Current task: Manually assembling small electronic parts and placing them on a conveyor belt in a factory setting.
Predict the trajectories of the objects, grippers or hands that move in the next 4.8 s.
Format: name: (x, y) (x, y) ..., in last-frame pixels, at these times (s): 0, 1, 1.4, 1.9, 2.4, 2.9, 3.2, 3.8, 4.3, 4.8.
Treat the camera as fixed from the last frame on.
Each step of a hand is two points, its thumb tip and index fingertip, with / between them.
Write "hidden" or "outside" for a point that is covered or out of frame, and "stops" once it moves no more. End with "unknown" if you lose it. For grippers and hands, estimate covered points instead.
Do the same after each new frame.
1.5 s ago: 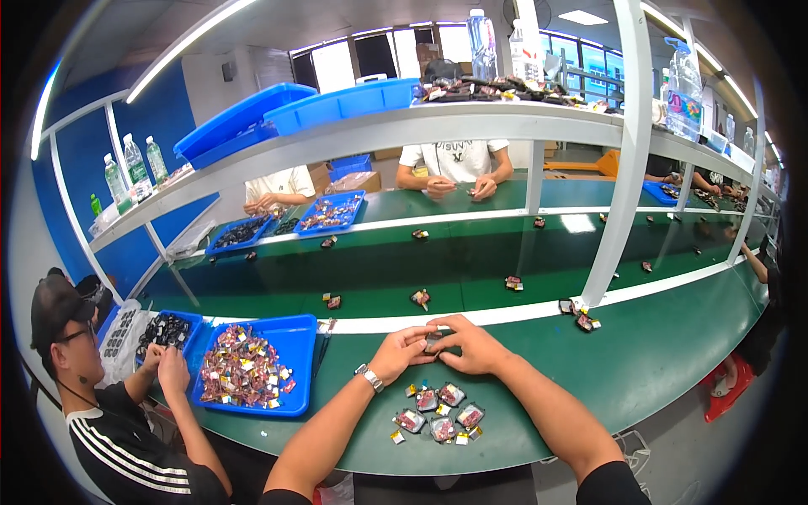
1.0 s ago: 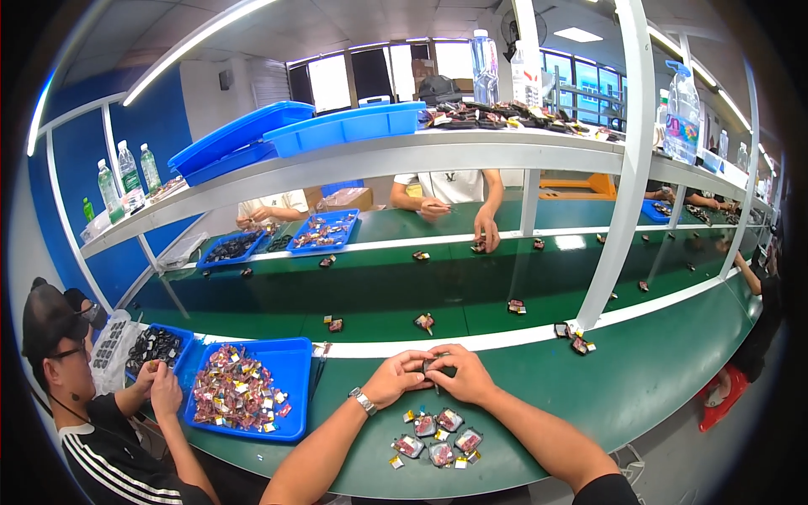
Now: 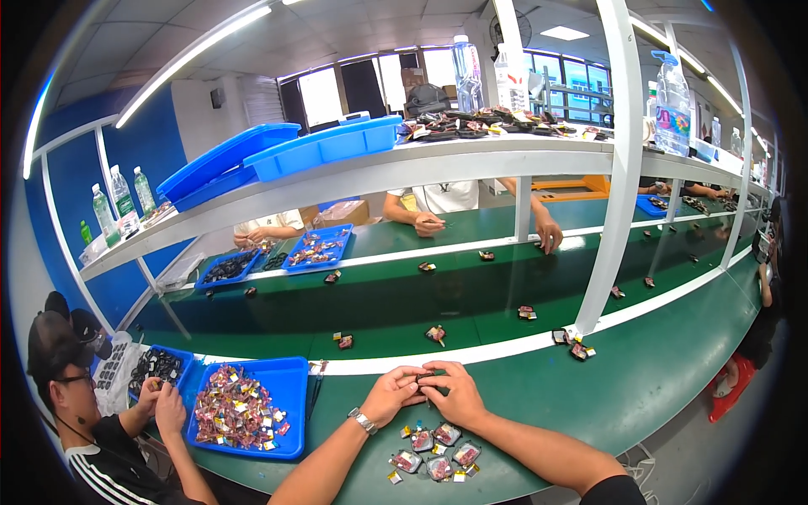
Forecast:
small black electronic module with battery: (423, 383) (444, 375) (444, 373) (443, 372) (432, 380) (424, 387) (509, 312) (526, 319) stops
small black electronic module with battery: (436, 335) (436, 335) (436, 335) (436, 335) (436, 335) (436, 335) (436, 335) (449, 362) (416, 388) (420, 387)
right hand: (426, 390)/(423, 383) (427, 388)/(422, 381) (429, 388)/(424, 380) (425, 389)/(422, 381) (430, 386)/(429, 378) (426, 386)/(427, 376) (502, 315)/(505, 300) (465, 368)/(458, 333) (433, 382)/(429, 372) (433, 388)/(430, 379)

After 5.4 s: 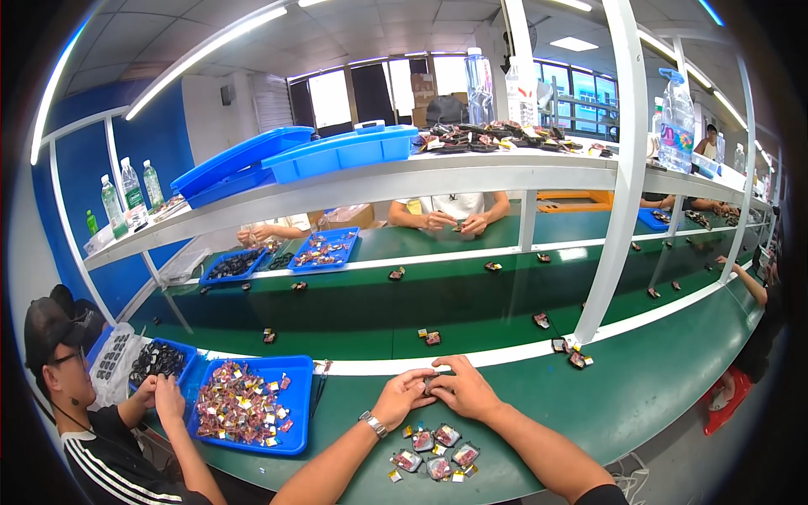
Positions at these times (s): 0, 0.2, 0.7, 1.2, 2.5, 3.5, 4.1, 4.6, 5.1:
small black electronic module with battery: (429, 384) (429, 384) (432, 387) (429, 386) (428, 385) (472, 328) (499, 328) stops
bunch of black electronic modules: (571, 353) (571, 353) (571, 353) (571, 353) (571, 353) (571, 353) (571, 364) (544, 78) hidden
right hand: (437, 391)/(436, 386) (435, 391)/(435, 387) (433, 393)/(433, 389) (433, 393)/(429, 386) (433, 389)/(431, 382) (475, 344)/(483, 321) (556, 364)/(559, 363) (536, 94)/(546, 98) (590, 180)/(590, 179)

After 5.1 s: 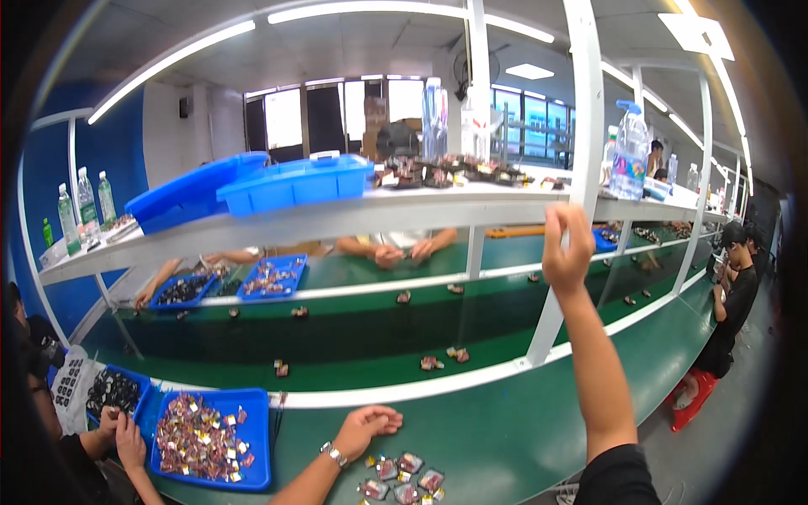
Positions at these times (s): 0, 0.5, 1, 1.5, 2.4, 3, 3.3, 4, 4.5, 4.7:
small black electronic module with battery: (458, 355) (469, 353) (394, 421) (391, 414) (392, 416) (390, 414) stops
right hand: (548, 216)/(548, 215) (465, 361)/(480, 343) (408, 433)/(385, 400) (399, 418)/(395, 408) (399, 429)/(394, 422) (394, 423)/(391, 417) stops

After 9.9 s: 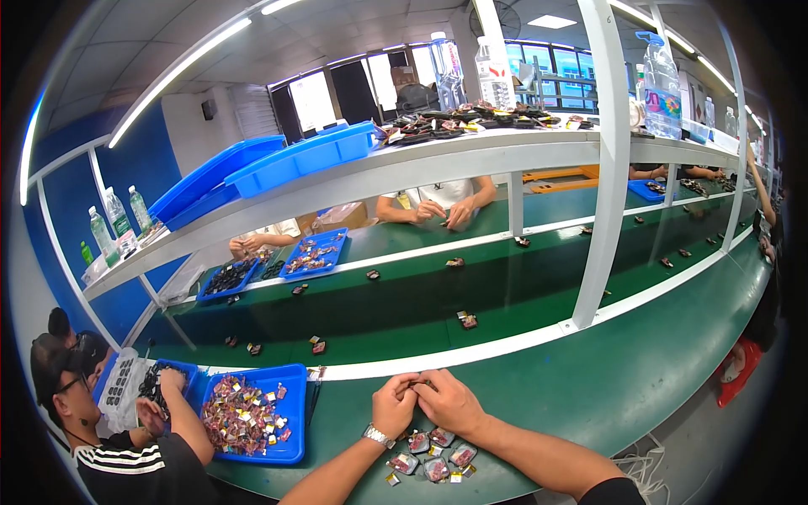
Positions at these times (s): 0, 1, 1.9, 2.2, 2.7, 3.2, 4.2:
small black electronic module with battery: (417, 384) (425, 384) (423, 387) (427, 387) (425, 390) (424, 389) (445, 383)
right hand: (423, 398)/(420, 389) (429, 386)/(428, 375) (427, 394)/(425, 384) (425, 396)/(424, 385) (427, 392)/(426, 382) (427, 392)/(423, 383) (442, 380)/(443, 375)

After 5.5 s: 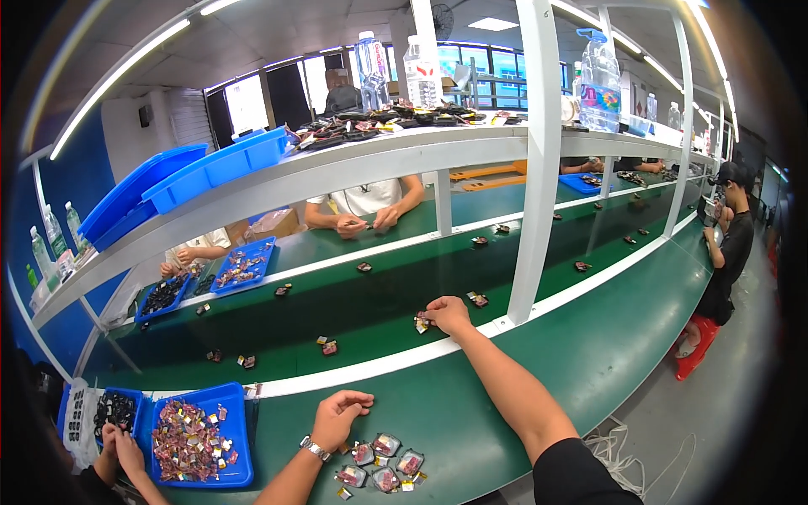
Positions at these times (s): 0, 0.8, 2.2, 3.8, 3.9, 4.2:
small black electronic module with battery: (478, 299) (358, 403) (344, 396) (336, 399) stops
left hand: (358, 405)/(366, 397) (340, 391)/(357, 389) (361, 403)/(363, 382) (346, 395)/(350, 381) stops
right hand: (425, 314)/(429, 310) (378, 397)/(358, 367) (370, 401)/(367, 396) (360, 397)/(353, 389) stops

